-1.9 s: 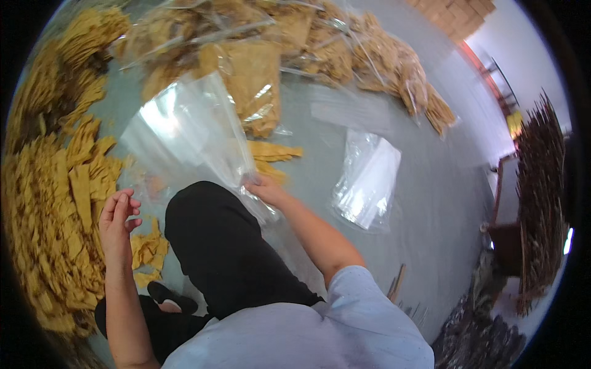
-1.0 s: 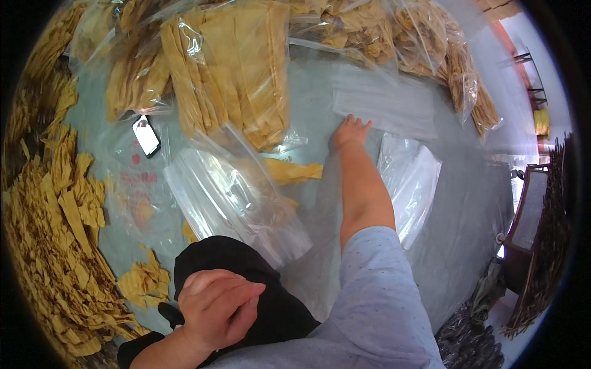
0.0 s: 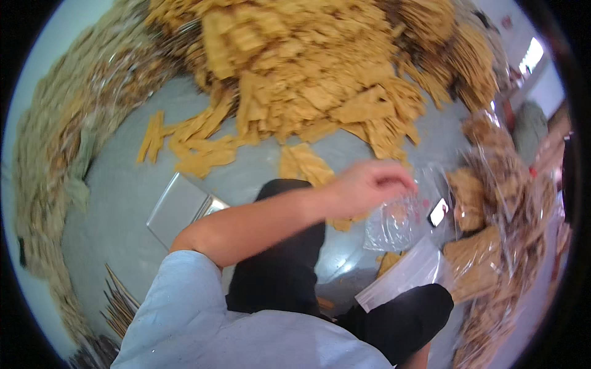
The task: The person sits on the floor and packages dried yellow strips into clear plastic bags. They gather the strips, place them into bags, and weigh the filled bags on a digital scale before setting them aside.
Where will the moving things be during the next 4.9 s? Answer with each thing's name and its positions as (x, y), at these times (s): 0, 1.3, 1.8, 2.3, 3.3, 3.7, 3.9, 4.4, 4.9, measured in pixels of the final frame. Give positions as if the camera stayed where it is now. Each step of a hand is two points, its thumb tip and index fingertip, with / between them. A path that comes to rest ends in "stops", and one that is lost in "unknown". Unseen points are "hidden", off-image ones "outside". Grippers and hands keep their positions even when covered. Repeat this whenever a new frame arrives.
bunch of dried yellow strips: (205, 155) (192, 148) (256, 166) (264, 158) (238, 158) stops
wide dried yellow strip: (217, 115) (217, 115) (226, 125) (237, 126) hidden hidden hidden hidden hidden
long narrow dried yellow strip: hidden hidden (212, 176) (206, 165) stops
folded dried yellow strip: (157, 138) (157, 138) (157, 138) (157, 138) (157, 138) (154, 143) (155, 140) (168, 151) (132, 159)
left hand: (401, 189)/(408, 189) (209, 171)/(209, 170) (265, 189)/(277, 192) (200, 149)/(189, 143) (220, 143)/(221, 140) (158, 160)/(152, 159) (155, 157)/(147, 156) (175, 170)/(169, 168) (136, 169)/(128, 164)
right hand: (421, 288)/(416, 286) (219, 154)/(219, 136) (312, 178)/(307, 172) (313, 156)/(309, 148) (262, 152)/(258, 149) (219, 156)/(219, 136) stops

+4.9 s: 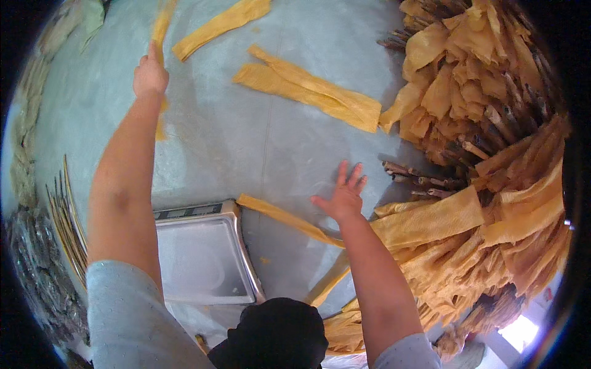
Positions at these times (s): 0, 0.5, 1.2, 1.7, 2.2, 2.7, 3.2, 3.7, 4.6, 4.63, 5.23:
long narrow dried yellow strip: (288, 219) (288, 219) (288, 219) (288, 219) (324, 313) hidden hidden hidden hidden hidden hidden
folded dried yellow strip: (161, 51) (212, 76) (317, 110) (340, 151) (362, 214) (347, 218) (340, 203) (394, 314) (396, 319) stops
dried yellow strip: (222, 26) (247, 32) (334, 73) (357, 119) (358, 183) hidden hidden hidden hidden hidden hidden
wide split dried yellow strip: (309, 89) (309, 89) (332, 105) (322, 124) (362, 153) (331, 193) (324, 191) (391, 336) hidden hidden hidden
left hand: (161, 68)/(153, 48) (209, 73)/(212, 61) (314, 89)/(302, 67) (307, 153)/(310, 128) (333, 216)/(328, 212) (313, 270)/(302, 261) (326, 248)/(324, 242) (382, 350)/(385, 342) (281, 354)/(282, 348) (279, 350)/(280, 344) (299, 353)/(298, 350)
right hand: (315, 202)/(347, 162) (317, 202)/(348, 162) (312, 202)/(343, 160) (310, 233)/(321, 209) (350, 312)/(348, 306) (374, 305)/(388, 294) (335, 249)/(358, 230) (391, 347)/(409, 338) (282, 367)/(285, 363) (281, 365)/(284, 361) (278, 367)/(280, 363)

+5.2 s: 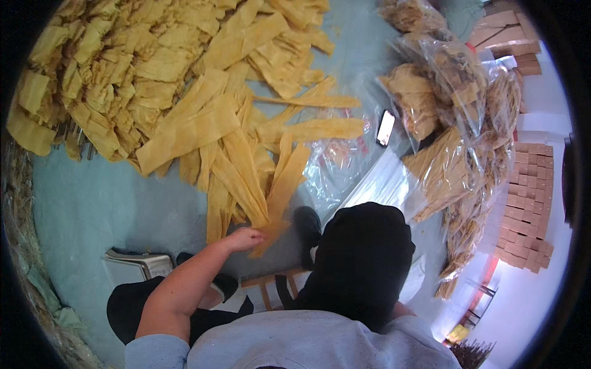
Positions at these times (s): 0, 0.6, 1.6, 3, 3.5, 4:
stack of clear plastic bags: (383, 189) (383, 189) (383, 189) (514, 199) (357, 210) (269, 266)
small wooden folding stool: (274, 288) (262, 292) (283, 287) stops
left hand: (262, 242)/(265, 239) (243, 171)/(244, 160) (213, 201)/(215, 178) (372, 232)/(363, 184) (220, 250)/(244, 228) (133, 296)/(141, 281)
right hand: (320, 259)/(320, 254) (331, 249)/(330, 244) (381, 135)/(387, 126) (505, 266)/(512, 246) (394, 241)/(391, 215) (341, 229)/(341, 216)

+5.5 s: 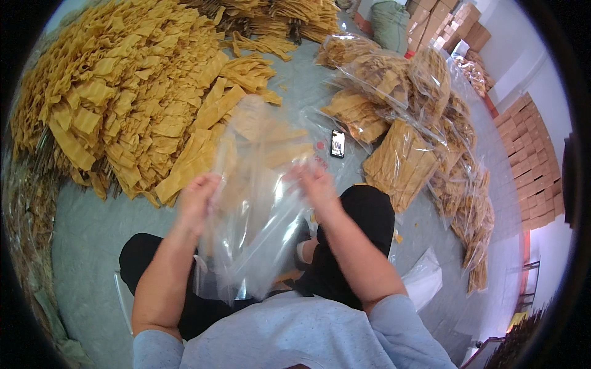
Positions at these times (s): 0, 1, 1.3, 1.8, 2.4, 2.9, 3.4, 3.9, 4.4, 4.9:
stack of clear plastic bags: (254, 203) (418, 247) (405, 276) stops
clear plastic zip bag: hidden (209, 190) (199, 197) (173, 211) (145, 231) (151, 252) (132, 181) (183, 205) (230, 207) (235, 221)
clear plastic zip bag: hidden hidden hidden hidden (211, 190) (415, 184) (409, 270) (410, 280) stops
left hand: (216, 182)/(219, 180) (138, 163)/(142, 156) (128, 169)/(131, 163) (85, 201)/(90, 191) (55, 240)/(54, 229) (55, 239)/(50, 224) (185, 191)/(188, 186) (254, 213)/(244, 192) (266, 221)/(261, 205) (260, 218)/(262, 221)
right hand: (301, 167)/(296, 170) (401, 290)/(401, 290) (373, 284)/(378, 293) (288, 179)/(287, 174) (286, 177)/(285, 180) (441, 224)/(442, 223) (396, 268)/(399, 273) (259, 237)/(264, 215) (269, 225)/(270, 227) (261, 226)/(268, 230)

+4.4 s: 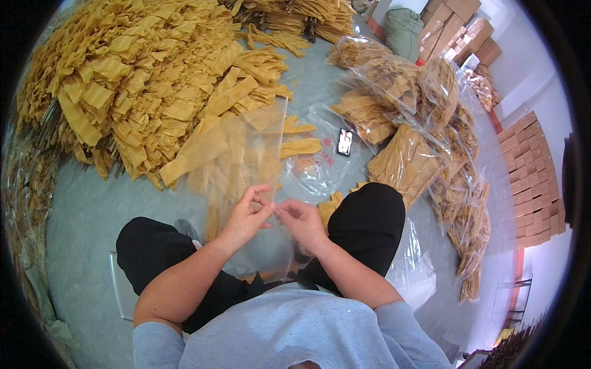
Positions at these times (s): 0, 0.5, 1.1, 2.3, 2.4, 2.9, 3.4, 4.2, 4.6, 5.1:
clear plastic zip bag: (238, 189) (242, 204) (250, 206) (276, 213) (269, 216) (266, 210) (263, 219) (275, 227) (284, 229) (275, 231)
left hand: (274, 206)/(270, 190) (267, 203)/(270, 206) (255, 202)/(258, 194) (257, 194)/(259, 191) (259, 200)/(261, 196) (242, 183)/(242, 182) (255, 212)/(256, 208) (246, 200)/(248, 194) (293, 243)/(302, 233) (288, 246)/(291, 238)
right hand: (276, 211)/(276, 213) (269, 210)/(275, 215) (272, 218)/(279, 219) (322, 190)/(325, 188) (314, 188)/(316, 186) (293, 211)/(288, 193) (267, 226)/(267, 223) (273, 283)/(272, 280) (274, 238)/(272, 228) (271, 212)/(276, 195)

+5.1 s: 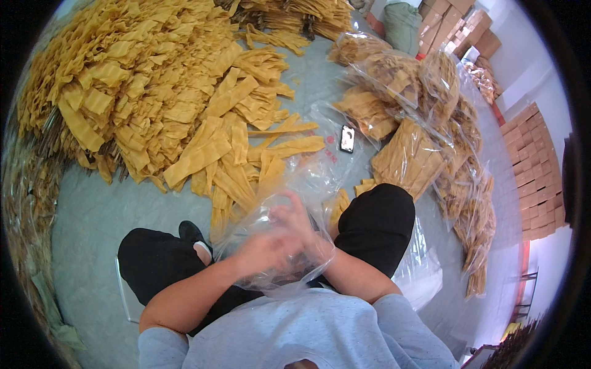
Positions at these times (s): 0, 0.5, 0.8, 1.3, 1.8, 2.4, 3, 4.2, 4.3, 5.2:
clear plastic zip bag: (279, 231) (273, 221) (273, 220) (281, 214) (281, 217) (280, 213) (295, 231) (300, 247) (298, 228) (296, 199)
left hand: (292, 245)/(295, 237) (265, 214)/(254, 220) (266, 214)/(255, 223) (256, 216)/(252, 230) (293, 250)/(289, 255) (285, 231)/(283, 238) (312, 282)/(313, 283) (275, 238)/(287, 229) (268, 220)/(277, 209) (211, 216)/(217, 199)
right hand: (275, 211)/(279, 194) (260, 219)/(258, 200) (262, 220)/(259, 202) (284, 216)/(292, 200) (270, 206)/(257, 188) (276, 197)/(271, 197) (269, 182)/(252, 180) (318, 193)/(245, 207) (317, 186)/(260, 179) (310, 174)/(318, 153)

